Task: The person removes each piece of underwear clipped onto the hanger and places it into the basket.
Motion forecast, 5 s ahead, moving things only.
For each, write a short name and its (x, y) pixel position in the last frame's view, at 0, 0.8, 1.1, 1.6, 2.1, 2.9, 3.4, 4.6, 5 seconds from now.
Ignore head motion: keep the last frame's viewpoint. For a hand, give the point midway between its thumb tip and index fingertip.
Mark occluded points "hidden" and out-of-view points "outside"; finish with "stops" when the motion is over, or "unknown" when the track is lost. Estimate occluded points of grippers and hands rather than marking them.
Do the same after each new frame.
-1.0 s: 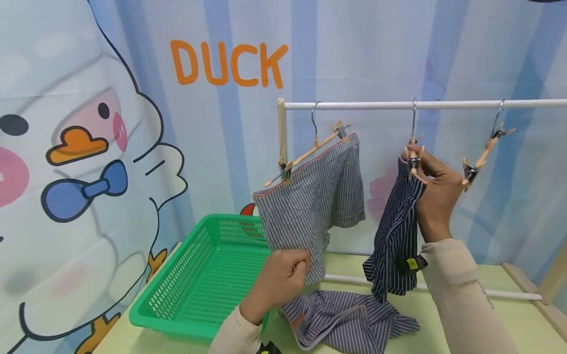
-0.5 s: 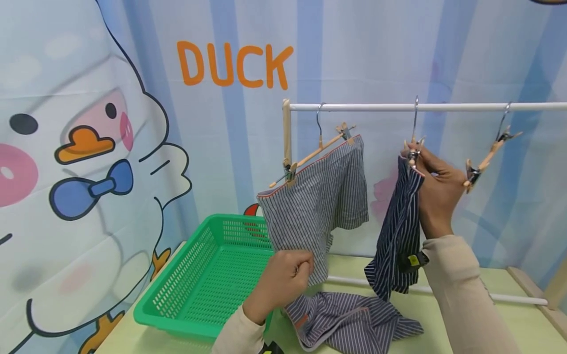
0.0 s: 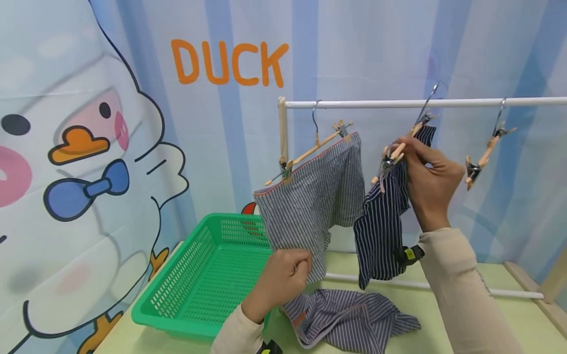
navy striped boxer shorts: (383, 221) (372, 245) (365, 264) (364, 272) (360, 277) (361, 280) (354, 283) (350, 277) (351, 278)
wooden clip hanger: (405, 146) (392, 176) (389, 192) (383, 209) (376, 220) (370, 231) (364, 231) (355, 233) (353, 236)
left hand: (299, 261) (311, 244) (317, 236) (323, 240) (327, 243) (326, 243) (325, 242) (308, 235) (303, 234)
right hand: (393, 144) (379, 174) (376, 190) (373, 206) (366, 216) (362, 224) (351, 227) (396, 209) (395, 218)

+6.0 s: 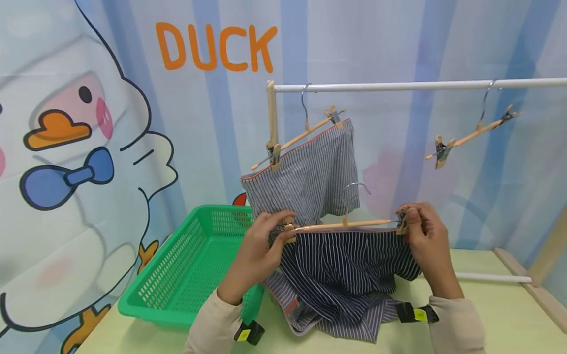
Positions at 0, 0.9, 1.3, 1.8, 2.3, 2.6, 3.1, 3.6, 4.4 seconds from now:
wooden clip hanger: (346, 225) (347, 226) (348, 225) (344, 224) (343, 224) (344, 225) (351, 220) (365, 213) (361, 217)
left hand: (294, 221) (296, 223) (296, 223) (295, 221) (293, 220) (295, 221) (294, 214) (304, 280) (301, 306)
right hand: (393, 208) (394, 207) (394, 207) (389, 207) (373, 209) (371, 218) (381, 215) (392, 212) (390, 214)

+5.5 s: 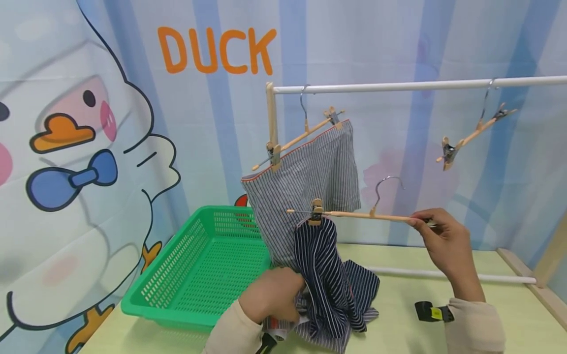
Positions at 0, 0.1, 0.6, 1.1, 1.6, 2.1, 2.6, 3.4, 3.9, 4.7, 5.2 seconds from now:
navy striped boxer shorts: (330, 277) (329, 279) (327, 276) (325, 278) (324, 275) (325, 276) (326, 276) (325, 277) (324, 278) (323, 287) (323, 291)
wooden clip hanger: (371, 215) (372, 216) (385, 213) (385, 214) (382, 214) (381, 214) (381, 214) (381, 215) (377, 216) (366, 224) (361, 230)
gray-purple striped boxer shorts: (306, 326) (300, 322) (289, 301) (273, 275) (252, 265) (234, 242) (224, 242) (224, 279) (209, 284) stops
left hand: (291, 298) (288, 294) (277, 277) (257, 251) (235, 241) (213, 227) (199, 226) (214, 232) (247, 223) (307, 222) (311, 226)
right hand: (400, 216) (401, 216) (411, 215) (412, 216) (410, 216) (409, 216) (409, 215) (408, 216) (406, 216) (395, 219) (390, 221)

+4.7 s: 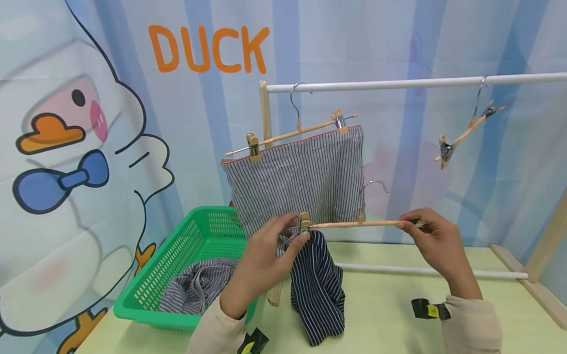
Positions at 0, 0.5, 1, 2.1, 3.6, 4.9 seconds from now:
navy striped boxer shorts: (317, 287) (318, 291) (315, 295) (307, 313) stops
wooden clip hanger: (361, 223) (356, 230) (355, 232) (351, 231) (342, 217) (349, 213)
left hand: (302, 222) (306, 226) (307, 229) (302, 227) (300, 222) (320, 235)
right hand: (389, 218) (385, 220) (383, 222) (379, 222) (365, 210) (348, 207)

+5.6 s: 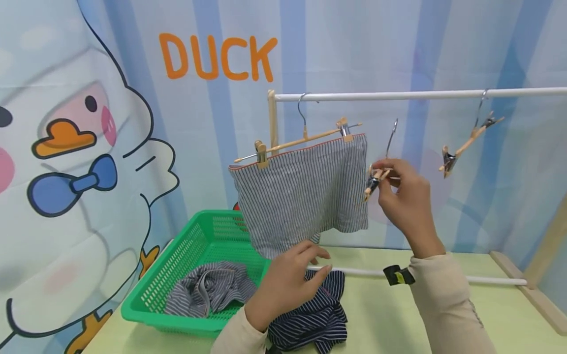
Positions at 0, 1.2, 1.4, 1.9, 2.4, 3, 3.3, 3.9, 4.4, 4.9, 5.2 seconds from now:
navy striped boxer shorts: (315, 317) (315, 317) (315, 317) (315, 317) (327, 313) (326, 311) (327, 311) (327, 306) (316, 292) (309, 287) (308, 292)
wooden clip hanger: (379, 179) (403, 134) (401, 134) (396, 143) stops
left hand: (327, 258) (328, 279) (323, 285) (319, 295) (321, 294) (319, 299) (318, 301) (312, 298) (307, 272) (301, 262) (304, 264)
right hand: (369, 171) (380, 132) (380, 134) (373, 143) (382, 149) (364, 213) (359, 219) stops

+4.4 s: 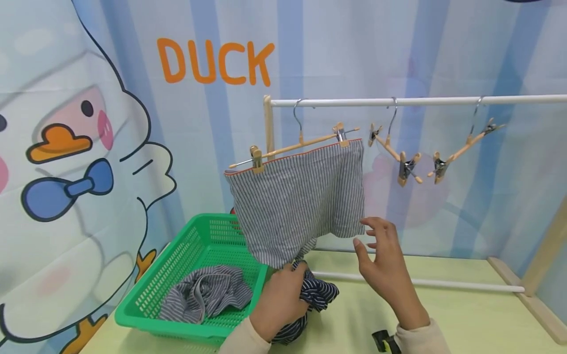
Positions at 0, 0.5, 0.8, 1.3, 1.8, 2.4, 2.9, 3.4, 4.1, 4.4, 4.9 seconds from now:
navy striped boxer shorts: (308, 300) (301, 295) (299, 300) (295, 296) (278, 281) (256, 270) (240, 265) (225, 269) (226, 295) stops
left hand: (303, 277) (297, 267) (300, 269) (294, 265) (270, 250) (244, 239) (225, 231) (215, 229) (216, 226) (219, 223) (225, 216)
right hand: (352, 227) (353, 227) (353, 227) (353, 228) (348, 232) (344, 235) stops

